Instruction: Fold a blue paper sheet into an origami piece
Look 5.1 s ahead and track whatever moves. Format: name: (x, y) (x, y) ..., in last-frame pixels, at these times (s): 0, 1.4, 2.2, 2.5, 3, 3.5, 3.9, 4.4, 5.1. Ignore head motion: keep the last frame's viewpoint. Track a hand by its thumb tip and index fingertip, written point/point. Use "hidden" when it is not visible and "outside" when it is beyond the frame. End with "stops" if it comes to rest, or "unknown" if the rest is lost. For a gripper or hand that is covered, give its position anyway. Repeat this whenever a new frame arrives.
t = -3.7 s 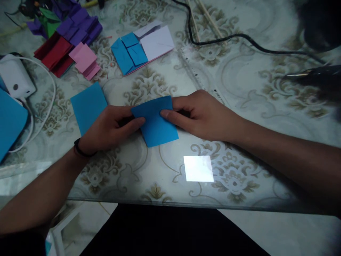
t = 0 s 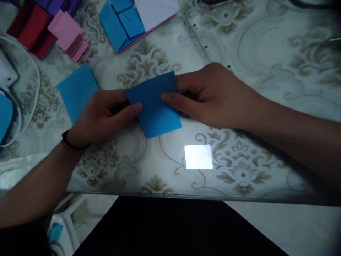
right hand: (162, 96)/(184, 109) (153, 102)/(178, 110) (153, 102)/(179, 110) (153, 100)/(178, 110) (157, 98)/(179, 110) (160, 98)/(171, 111) (160, 98)/(172, 111) (156, 99)/(177, 110) (153, 101)/(175, 111)

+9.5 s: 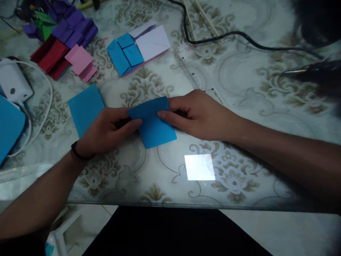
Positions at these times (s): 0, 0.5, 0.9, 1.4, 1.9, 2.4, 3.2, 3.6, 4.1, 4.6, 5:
left hand: (142, 122)/(136, 131) (142, 122)/(132, 133) (142, 122)/(135, 131) (144, 121)/(135, 130) (144, 121)/(131, 133) stops

